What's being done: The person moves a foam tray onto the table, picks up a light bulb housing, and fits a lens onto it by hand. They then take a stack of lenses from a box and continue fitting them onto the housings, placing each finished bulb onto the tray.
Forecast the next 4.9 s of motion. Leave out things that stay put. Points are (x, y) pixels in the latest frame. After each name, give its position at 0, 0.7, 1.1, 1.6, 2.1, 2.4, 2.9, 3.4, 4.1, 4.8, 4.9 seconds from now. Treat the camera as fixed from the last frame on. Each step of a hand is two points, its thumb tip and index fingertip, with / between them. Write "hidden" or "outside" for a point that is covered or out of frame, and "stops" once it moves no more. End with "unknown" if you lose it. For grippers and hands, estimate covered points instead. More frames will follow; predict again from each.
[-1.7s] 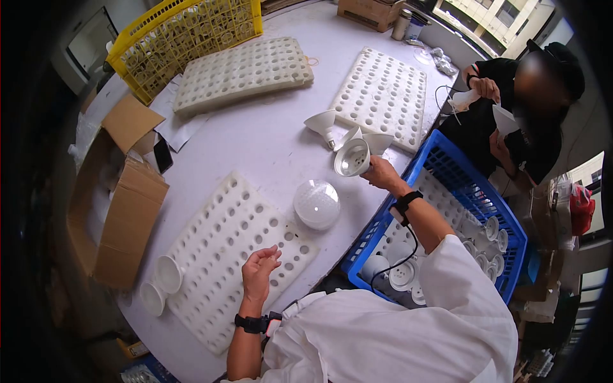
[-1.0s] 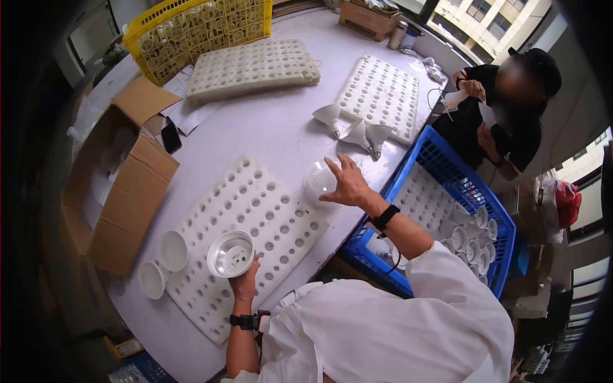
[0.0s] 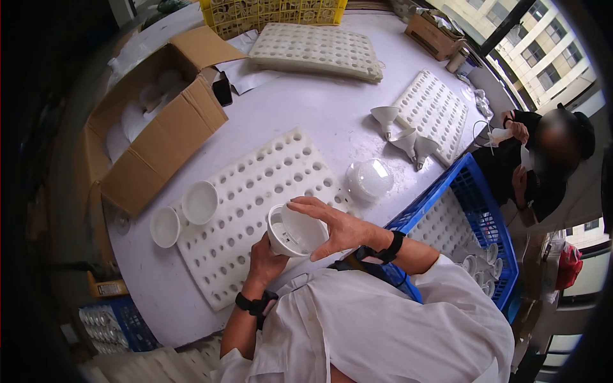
white bulb housing: (292, 231) (285, 231) (287, 232) (282, 230) (285, 230) (284, 219) (273, 216) (276, 218) (243, 173) (237, 173) (237, 173)
clear round lens: (304, 227) (290, 228) (291, 228) (292, 223) (294, 225) (286, 216) (264, 215) (276, 217) (242, 171) (237, 172) (237, 172)
left hand: (294, 248)/(281, 231) (284, 252)/(275, 234) (290, 250)/(279, 235) (296, 244)/(274, 211) (304, 240)/(271, 197) (281, 227)/(273, 195) (250, 219)/(271, 204) (279, 221)/(268, 203) (235, 172)/(230, 174) (299, 261)/(282, 228) (297, 260)/(280, 227)
right hand: (314, 263)/(291, 205) (304, 261)/(280, 205) (306, 263)/(282, 206) (302, 254)/(283, 201) (301, 252)/(284, 208) (301, 243)/(274, 199) (288, 235)/(283, 178) (282, 217)/(279, 195) (410, 166)/(408, 158) (406, 175)/(406, 170) (411, 173)/(411, 169)

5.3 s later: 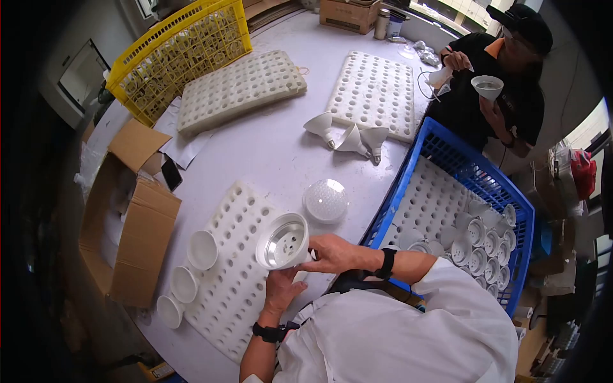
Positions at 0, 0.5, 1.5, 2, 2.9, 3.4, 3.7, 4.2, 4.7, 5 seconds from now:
white bulb housing: (284, 241) (261, 277) (283, 264) (279, 269) (260, 272) (259, 273) (259, 271) (237, 276) (236, 274) (237, 271)
clear round lens: (327, 200) (322, 200) (290, 254) (280, 265) (274, 259) (273, 260) (271, 260) (243, 271) (231, 272) (236, 268)
left hand: (303, 281)/(289, 256) (280, 287)/(276, 278) (278, 283)/(267, 273) (278, 287)/(265, 276) (258, 289)/(242, 261) (260, 293)/(237, 260) (261, 292)/(235, 260) (218, 289)/(219, 255) (216, 281)/(228, 262) (224, 281)/(230, 262)
right hand: (303, 267)/(297, 250) (322, 226)/(316, 183) (291, 285)/(268, 237) (285, 301)/(256, 254) (274, 295)/(239, 260) (272, 296)/(235, 267) (271, 294)/(232, 270) (254, 302)/(216, 260) (243, 298)/(216, 256) (240, 282)/(232, 249)

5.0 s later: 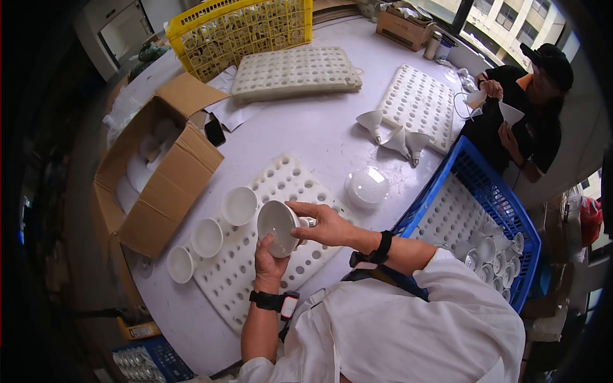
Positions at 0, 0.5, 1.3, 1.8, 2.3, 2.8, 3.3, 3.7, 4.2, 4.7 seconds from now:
white bulb housing: (280, 229) (283, 227) (294, 239) (300, 231) (295, 226) (271, 190) (271, 180) (271, 178) (270, 177) (265, 173)
clear round lens: (276, 229) (280, 227) (285, 238) (290, 227) (290, 226) (271, 189) (271, 179) (271, 177) (269, 175) (264, 172)
left hand: (269, 234)/(275, 218) (273, 228)/(278, 219) (278, 224)/(282, 213) (278, 223)/(286, 222) (284, 226)/(290, 218) (274, 191)/(259, 185) (271, 178)/(257, 183) (268, 178)/(261, 183) (269, 178)/(262, 178) (274, 197)/(273, 201)
right hand: (292, 234)/(287, 202) (296, 220)/(287, 199) (298, 266)/(286, 213) (301, 237)/(291, 228) (306, 236)/(299, 225) (334, 255)/(316, 236) (313, 226)/(311, 209) (283, 171)/(287, 169) (281, 175)/(281, 182) (381, 172)/(380, 152)

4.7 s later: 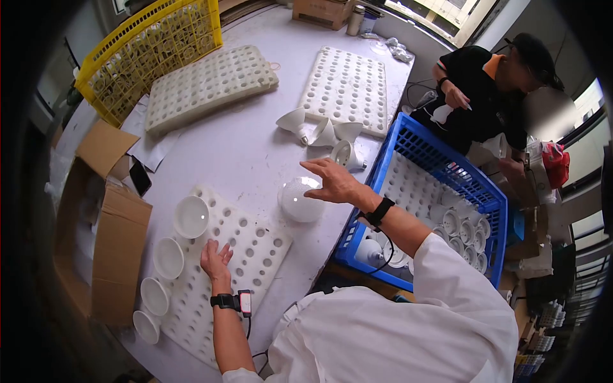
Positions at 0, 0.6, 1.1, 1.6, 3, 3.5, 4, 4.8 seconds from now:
white bulb housing: (346, 155) (340, 161) (263, 257) (238, 291) (249, 286) (239, 287) (233, 291) (241, 298)
clear round lens: (303, 198) (303, 198) (303, 198) (297, 200) (251, 283) (245, 273) (240, 278) (247, 288)
left hand: (208, 240)/(210, 240) (250, 270)/(247, 267) (291, 270)/(279, 251) (256, 303)/(250, 294) (248, 307)/(238, 296) (254, 307)/(231, 281) (239, 302)/(215, 278) (220, 299)/(220, 274)
right hand: (309, 188)/(303, 165) (352, 174)/(352, 168) (283, 278)/(275, 259) (304, 224)/(293, 182) (271, 315)/(233, 267) (254, 306)/(225, 266) (254, 309)/(219, 279) (258, 310)/(223, 301)

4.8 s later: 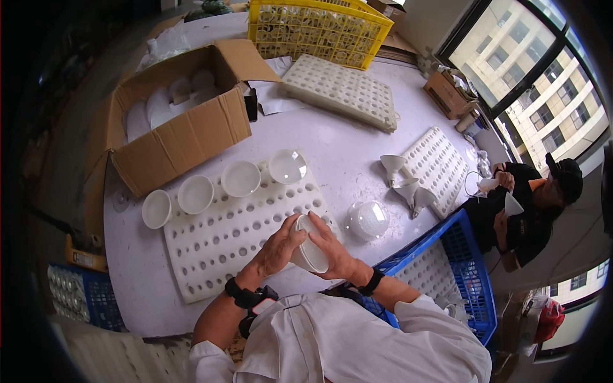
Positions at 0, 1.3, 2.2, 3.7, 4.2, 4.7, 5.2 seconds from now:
white bulb housing: (308, 245) (284, 235) (265, 244) (168, 248) stops
clear round lens: (312, 243) (284, 224) (257, 235) (167, 247) stops
left hand: (301, 231)/(305, 217) (274, 224)/(281, 218) (245, 236)/(268, 232) (167, 250)/(165, 243) (159, 272)/(163, 270) (203, 267)/(208, 270) (314, 258)/(310, 241)
right hand: (305, 267)/(307, 233) (290, 253)/(285, 217) (269, 247)/(279, 212) (291, 260)/(292, 245) (393, 235)/(394, 226) (405, 221)/(406, 214) (396, 222)/(398, 216)

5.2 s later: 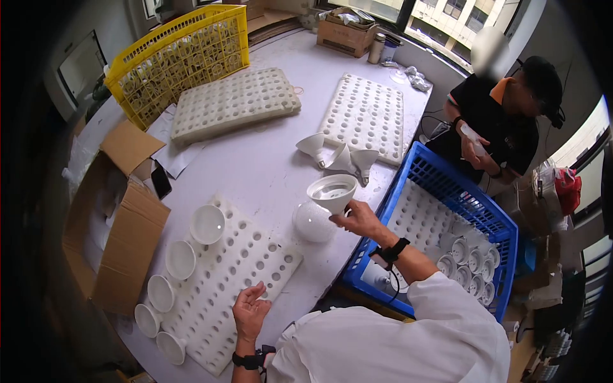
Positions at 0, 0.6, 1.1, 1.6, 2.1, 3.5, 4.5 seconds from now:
white bulb housing: (332, 193) (244, 300) (243, 305) (266, 290) (263, 290) (253, 299) (248, 289)
clear round lens: (315, 220) (312, 220) (312, 218) (284, 253) (275, 276) (283, 271) (266, 263)
left hand: (269, 302)/(258, 287) (267, 308)/(259, 298) (267, 313)/(255, 300) (266, 300)/(257, 293) (266, 301)/(256, 295) (276, 306)/(247, 279) (277, 288)/(228, 271)
right hand: (332, 218)/(335, 208) (308, 248)/(305, 210) (314, 239)/(310, 201) (291, 289)/(274, 237) (287, 312)/(256, 264) (280, 309)/(251, 282) (268, 301)/(247, 267)

